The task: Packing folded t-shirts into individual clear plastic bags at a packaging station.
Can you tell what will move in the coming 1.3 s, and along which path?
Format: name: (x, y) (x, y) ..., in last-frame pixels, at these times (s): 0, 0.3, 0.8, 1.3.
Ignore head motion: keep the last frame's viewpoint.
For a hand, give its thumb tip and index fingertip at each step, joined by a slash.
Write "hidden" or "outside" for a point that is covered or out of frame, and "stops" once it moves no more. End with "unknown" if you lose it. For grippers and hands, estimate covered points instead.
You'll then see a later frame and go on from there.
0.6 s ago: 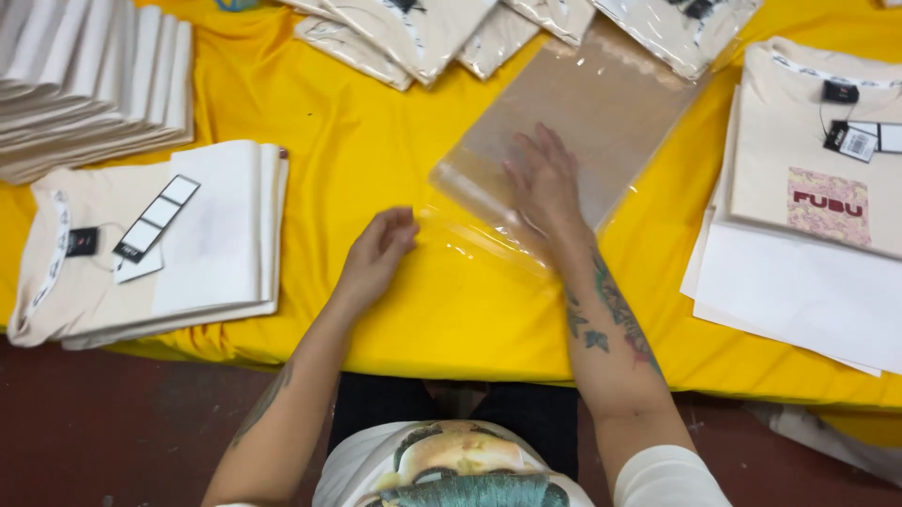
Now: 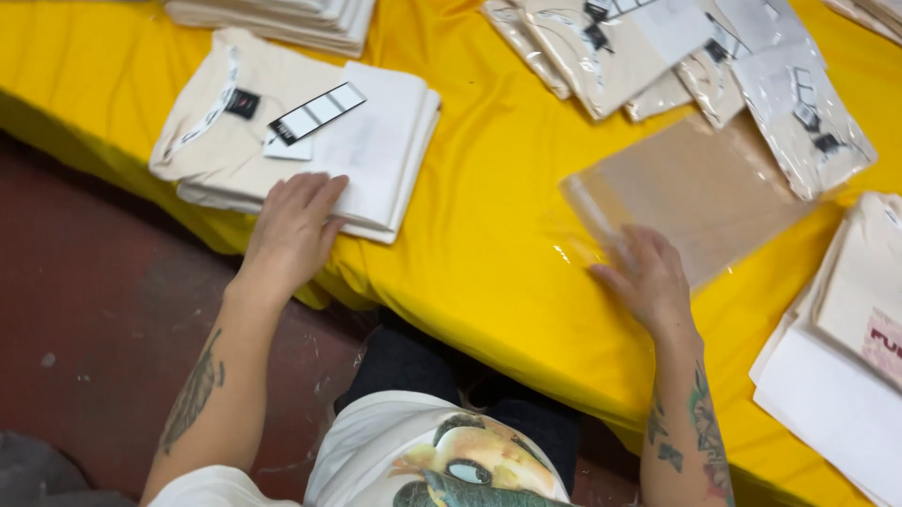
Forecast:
folded cream t-shirt with tags: (293, 130) (294, 131) (412, 235) (475, 270)
clear plastic bag: (674, 214) (679, 205) (681, 203) (710, 216)
left hand: (340, 222)/(344, 182) (333, 200)/(339, 179) (453, 306)/(467, 286) (651, 250)/(618, 219)
right hand: (599, 263)/(626, 229) (646, 240)/(645, 243) (650, 231)/(641, 242) (686, 236)/(669, 241)

